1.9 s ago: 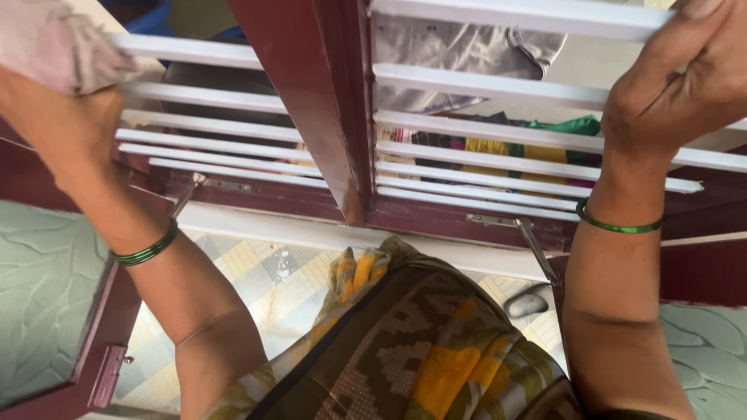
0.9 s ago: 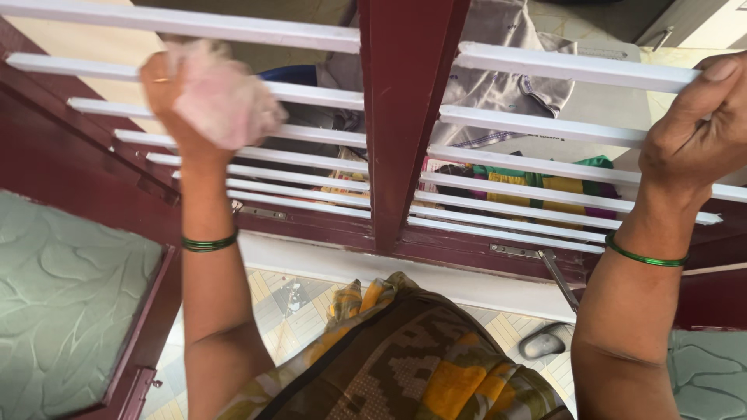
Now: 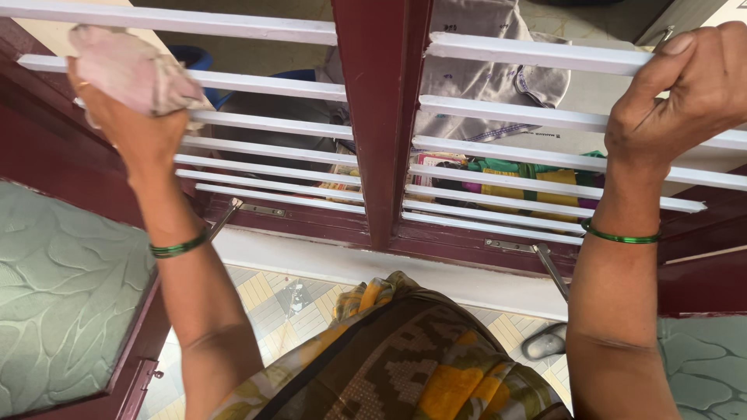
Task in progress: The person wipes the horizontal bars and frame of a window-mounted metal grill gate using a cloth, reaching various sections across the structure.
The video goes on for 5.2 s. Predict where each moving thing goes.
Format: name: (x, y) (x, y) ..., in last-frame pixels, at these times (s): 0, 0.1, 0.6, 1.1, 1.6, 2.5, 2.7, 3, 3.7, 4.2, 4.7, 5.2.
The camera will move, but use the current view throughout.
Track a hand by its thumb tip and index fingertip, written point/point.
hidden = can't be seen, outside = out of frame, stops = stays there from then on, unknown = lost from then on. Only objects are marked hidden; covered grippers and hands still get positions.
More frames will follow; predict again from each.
pink cloth: (134, 72) (166, 73) (295, 89) (130, 81) (258, 176) (371, 242) (368, 249) (358, 233) (395, 221) (378, 251) (301, 233) (345, 242)
left hand: (175, 103)/(83, 62) (209, 105)/(123, 61) (334, 94)/(283, 54) (216, 98)/(169, 75) (334, 155)/(296, 129) (403, 237)/(387, 221) (398, 247)/(388, 232) (411, 229)/(401, 207) (436, 230)/(427, 209) (385, 268)/(398, 257) (328, 232)/(308, 220) (375, 259)/(350, 237)
right hand: (690, 45)/(664, 65) (692, 49)/(663, 66) (712, 51)/(672, 67) (722, 75)/(680, 88) (726, 84)/(678, 93) (701, 92)/(665, 104) (703, 86)/(663, 99) (709, 91)/(668, 102) (715, 89)/(673, 106) (705, 80)/(670, 93) (710, 88)/(671, 98) (719, 93)/(679, 100)

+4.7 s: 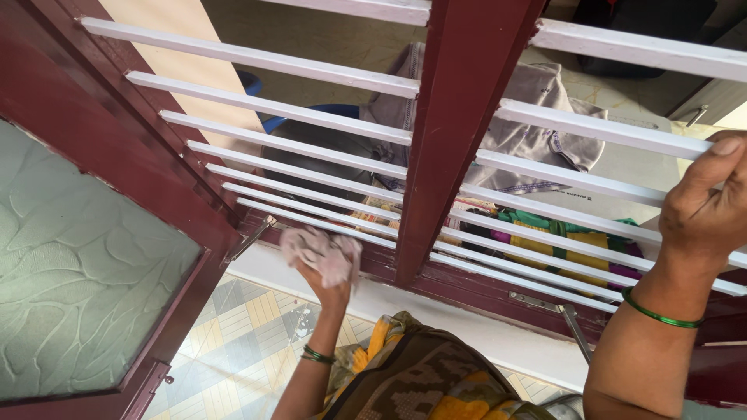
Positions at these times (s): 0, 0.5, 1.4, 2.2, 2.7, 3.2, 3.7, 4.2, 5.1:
pink cloth: (322, 253) (363, 267) (381, 290) (459, 314) (470, 244) (561, 291) (470, 250) (504, 262) (580, 268)
left hand: (349, 255)/(331, 241) (390, 287)/(368, 263) (363, 296)/(376, 266) (373, 281)/(391, 265) (379, 227)/(387, 208) (389, 232)/(387, 213) (391, 245)/(382, 231) (387, 257)/(386, 214) (405, 251)/(388, 190)
right hand: (734, 161)/(697, 166) (743, 166)/(704, 169) (508, 295)/(546, 268) (445, 338)/(478, 300) (438, 273)/(461, 228) (551, 294)/(575, 276) (440, 269)/(462, 236) (506, 262)/(521, 236) (576, 267)/(598, 245)

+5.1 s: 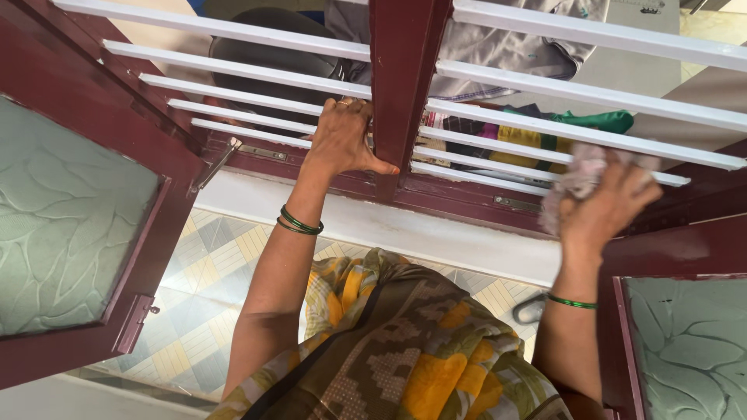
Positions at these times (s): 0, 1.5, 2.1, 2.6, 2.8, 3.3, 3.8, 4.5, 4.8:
pink cloth: (580, 184) (522, 173) (485, 171) (567, 191) (515, 178) (425, 163) (549, 188) (450, 167) (440, 162)
right hand: (576, 183)/(602, 158) (517, 180)/(542, 149) (492, 182)/(501, 147) (564, 191)/(590, 171) (515, 176)/(531, 152) (436, 177)/(431, 125) (550, 193)/(571, 168) (432, 179)/(459, 140) (428, 178)/(438, 132)

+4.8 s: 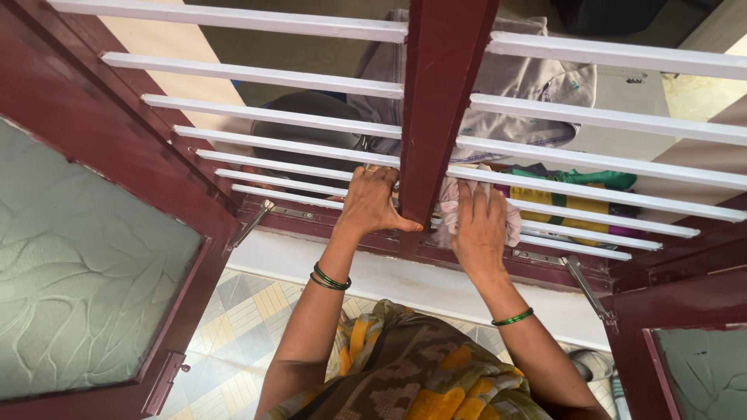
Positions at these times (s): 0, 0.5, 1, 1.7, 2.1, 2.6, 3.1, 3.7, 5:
pink cloth: (469, 210) (593, 236) (561, 233) (547, 230) (624, 243) (611, 245) (496, 209) (562, 229) (617, 239)
right hand: (457, 226)/(466, 182) (579, 242)/(599, 211) (546, 245)/(572, 204) (553, 235)/(566, 208) (632, 265)/(647, 230) (601, 254)/(633, 227) (500, 230)/(506, 184) (568, 238)/(581, 213) (606, 248)/(638, 228)

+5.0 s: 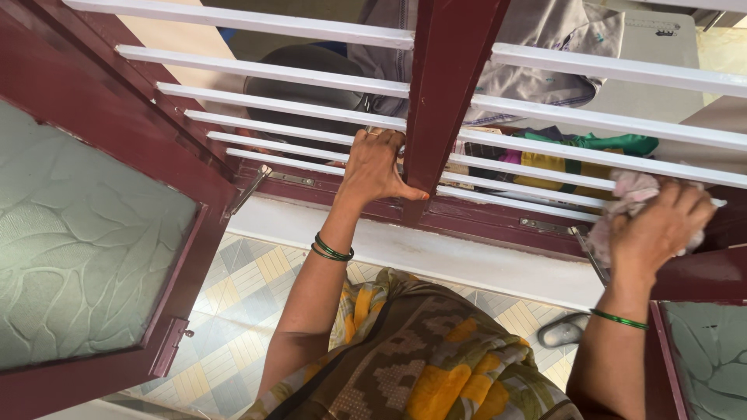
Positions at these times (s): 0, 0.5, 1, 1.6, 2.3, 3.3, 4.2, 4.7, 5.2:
pink cloth: (634, 210) (489, 163) (486, 200) (490, 193) (620, 213) (478, 192) (613, 219) (500, 206) (461, 208)
right hand: (621, 219)/(658, 198) (474, 199)/(478, 150) (466, 225)/(457, 187) (470, 215)/(453, 171) (592, 236)/(609, 199) (458, 215)/(453, 174) (588, 233)/(613, 206) (484, 221)/(486, 186) (445, 229)/(447, 201)

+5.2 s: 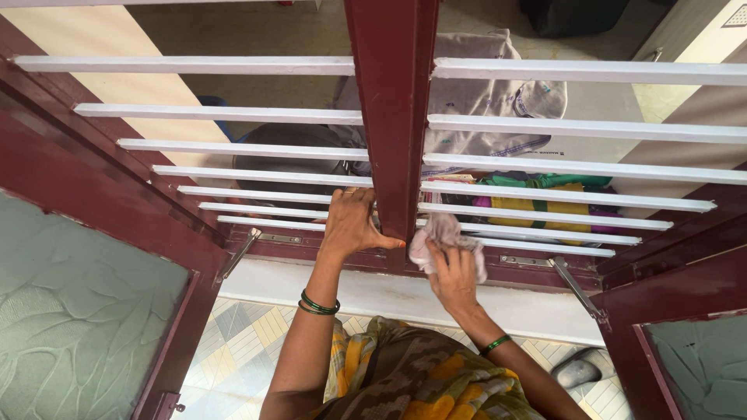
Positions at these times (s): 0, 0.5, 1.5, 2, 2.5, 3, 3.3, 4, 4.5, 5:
pink cloth: (446, 247) (438, 262) (457, 268) (495, 227) (465, 221) (514, 227) (594, 241) (492, 232) (475, 220) (605, 236)
right hand: (433, 268)/(432, 241) (432, 284)/(431, 252) (456, 284)/(469, 262) (465, 254)/(478, 213) (440, 240)/(430, 200) (495, 241)/(484, 208) (558, 243)/(566, 220) (462, 239)/(467, 208) (454, 244)/(445, 208) (571, 244)/(580, 223)

